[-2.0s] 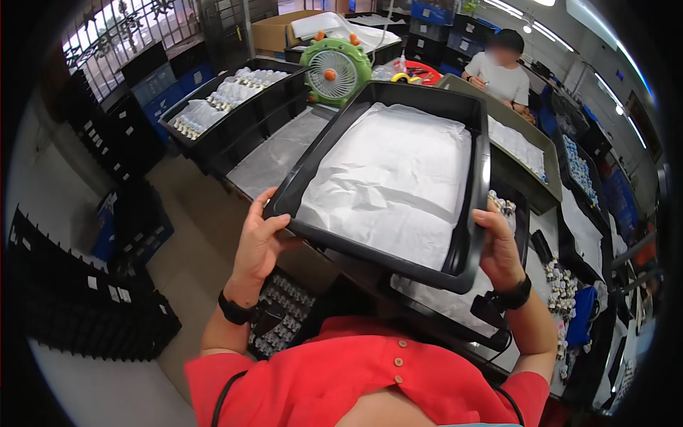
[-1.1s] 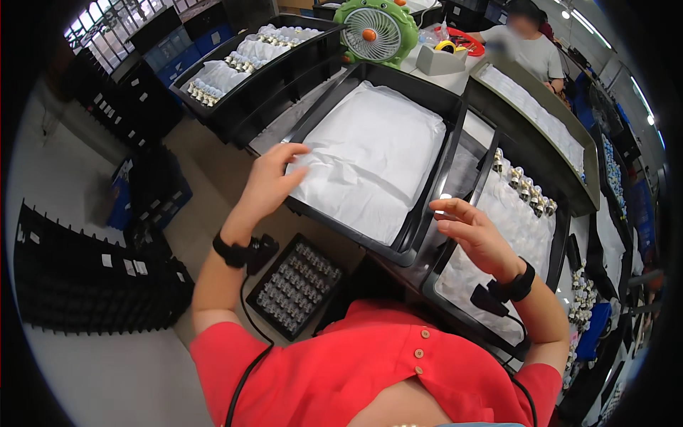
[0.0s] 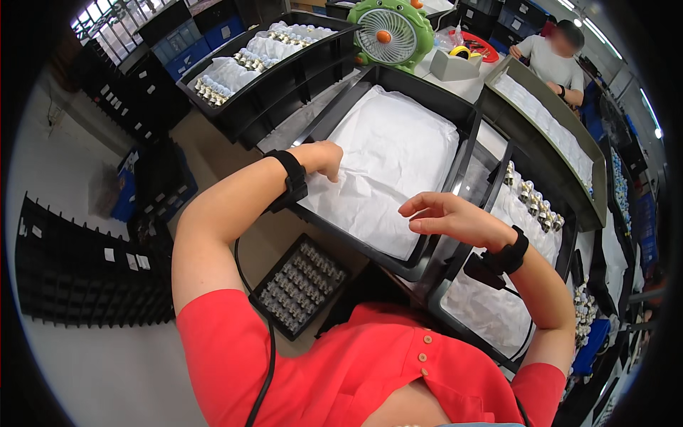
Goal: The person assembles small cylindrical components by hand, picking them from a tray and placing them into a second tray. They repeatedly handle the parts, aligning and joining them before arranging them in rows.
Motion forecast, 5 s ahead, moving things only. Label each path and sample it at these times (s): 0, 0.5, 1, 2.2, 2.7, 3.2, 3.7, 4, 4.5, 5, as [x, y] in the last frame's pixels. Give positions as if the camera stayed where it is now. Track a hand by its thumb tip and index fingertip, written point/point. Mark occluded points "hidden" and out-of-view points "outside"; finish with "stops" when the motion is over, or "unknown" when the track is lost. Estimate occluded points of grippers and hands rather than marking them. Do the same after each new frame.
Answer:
wrinkled white paper sheet: [384, 171] [380, 172] [383, 172] [395, 149] [428, 172] [437, 206] [448, 211] [455, 221] [542, 241] [645, 235]
left hand: [332, 182]/[324, 160] [326, 151]/[334, 148] [349, 216]/[359, 186] [339, 189]/[339, 178] [351, 263]/[341, 244] [375, 278]/[388, 258] [375, 185]/[363, 166] [389, 194]/[379, 168] [486, 216]/[501, 164] [432, 202]/[448, 161]
right hand: [413, 224]/[404, 215] [428, 216]/[415, 207] [409, 244]/[404, 217] [418, 185]/[419, 190] [476, 195]/[469, 178] [470, 211]/[469, 213] [492, 230]/[489, 226] [484, 228]/[499, 189] [486, 243]/[515, 163] [613, 227]/[620, 230]

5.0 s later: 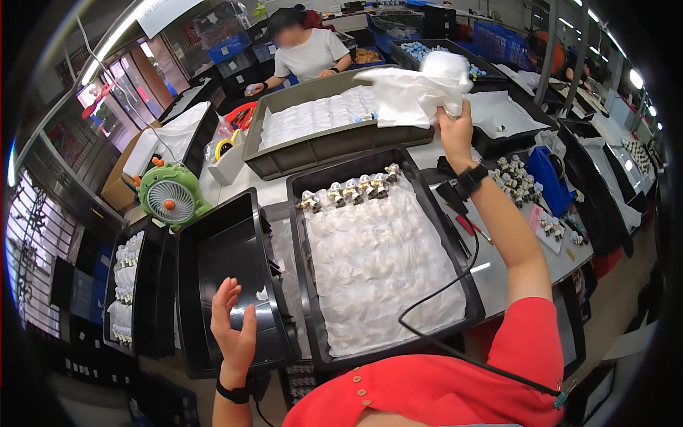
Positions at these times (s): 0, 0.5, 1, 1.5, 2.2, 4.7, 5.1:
wrinkled white paper sheet: [418, 91] [394, 133] stops
smooth white paper sheet: [499, 113] [499, 113] [499, 113] [486, 89] [297, 199] [252, 295] [256, 299]
left hand: [252, 309]/[229, 280] [261, 336]/[257, 324] [258, 341]/[256, 332] [257, 336]/[257, 327] [180, 262]/[223, 238] [265, 333]/[242, 291] [257, 338]/[241, 297]
right hand: [435, 108]/[444, 99] [406, 161]/[405, 156] [481, 133]/[481, 126] [526, 74]/[521, 72] [300, 311]/[286, 309] [289, 336]/[281, 320] [296, 269]/[284, 256]

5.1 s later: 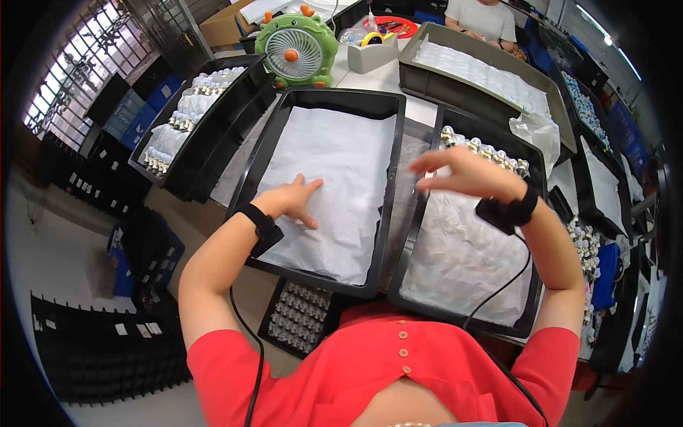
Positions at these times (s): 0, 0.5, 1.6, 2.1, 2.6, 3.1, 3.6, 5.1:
small white and gold figurine: [447, 137] [448, 139] [454, 160] [450, 174] [453, 173] [449, 174] [454, 170] [462, 166]
left hand: [313, 229]/[319, 180] [395, 198]/[395, 171] [455, 179]/[448, 140] [443, 184]/[439, 160] [443, 178]/[439, 164] [437, 174]/[433, 170] [434, 168]/[431, 170] [448, 176]/[454, 171]
right hand: [425, 188]/[415, 169] [448, 155]/[447, 125] [444, 188]/[456, 145] [439, 203]/[451, 155] [440, 202]/[453, 158] [439, 207]/[446, 161] [449, 200]/[444, 162] [446, 203]/[463, 152]

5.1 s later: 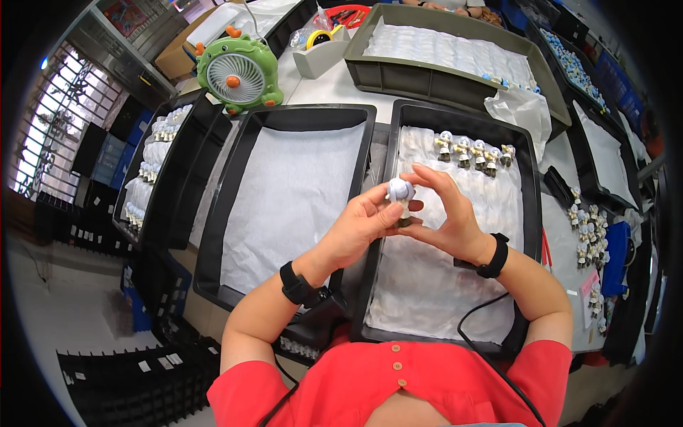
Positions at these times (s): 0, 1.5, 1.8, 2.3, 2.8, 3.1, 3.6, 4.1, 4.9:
small white and gold figurine: [401, 200] [358, 138] [361, 144] stops
small white and gold figurine: [444, 145] [444, 145] [444, 145] [444, 145] [444, 145] [446, 145] [418, 169] [401, 200] [403, 204]
left hand: [399, 200]/[413, 185] [366, 140]/[357, 128] [368, 146]/[355, 135] [355, 137]/[355, 132] [346, 133]/[345, 124] [333, 115]/[335, 102] [392, 195]/[381, 153] [400, 202]/[390, 173] [385, 196]/[387, 189]
right hand: [406, 227]/[413, 167] [424, 195]/[421, 160] [428, 194]/[425, 161] [442, 173]/[441, 146] [463, 143]/[463, 115] [449, 163]/[445, 128] [424, 196]/[430, 113] [402, 229]/[418, 148] [403, 234]/[421, 148]

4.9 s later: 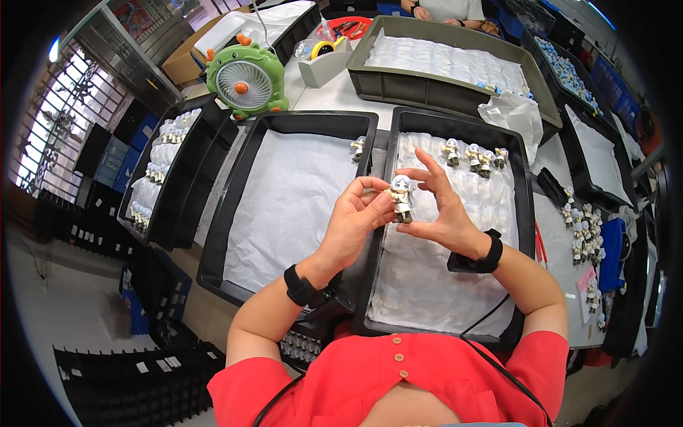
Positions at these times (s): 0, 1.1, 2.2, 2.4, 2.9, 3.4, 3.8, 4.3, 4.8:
small white and gold figurine: [402, 199] [401, 202] [343, 144] stops
small white and gold figurine: [451, 152] [451, 152] [451, 152] [451, 152] [451, 152] [453, 152] [424, 147] [404, 177] [400, 188]
left hand: [385, 192]/[387, 187] [386, 189]/[403, 184] [345, 146]/[337, 140] [346, 147]/[338, 140] [347, 146]/[343, 139] [344, 123]/[339, 113] [410, 163]/[404, 136] [402, 184]/[393, 168] [398, 192]/[389, 178]
right hand: [403, 229]/[418, 149] [402, 243]/[413, 157] [417, 210]/[419, 155] [420, 204]/[421, 155] [455, 156]/[458, 124] [458, 171]/[449, 134] [429, 177]/[438, 100] [406, 210]/[422, 128] [404, 218]/[412, 141]

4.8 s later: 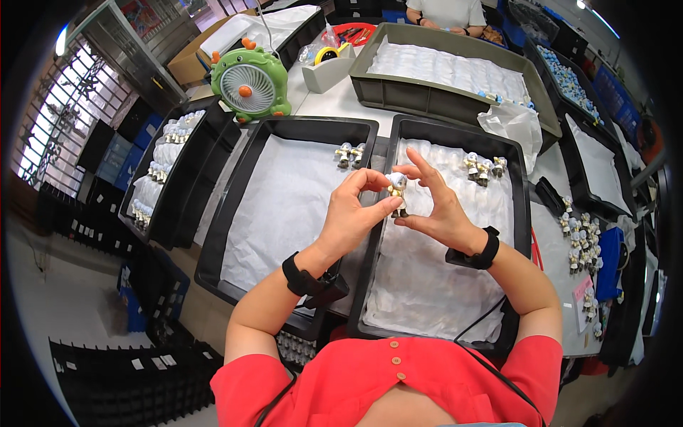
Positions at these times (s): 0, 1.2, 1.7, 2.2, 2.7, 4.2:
left hand: [395, 198]/[387, 185] [390, 193]/[387, 188] [389, 191]/[387, 187] [393, 194]/[399, 190] [399, 205]/[413, 190] [383, 186]/[396, 167]
right hand: [400, 224]/[410, 148] [401, 228]/[413, 148] [402, 227]/[420, 143] [405, 227]/[417, 160] [398, 228]/[415, 160] [407, 206]/[408, 169]

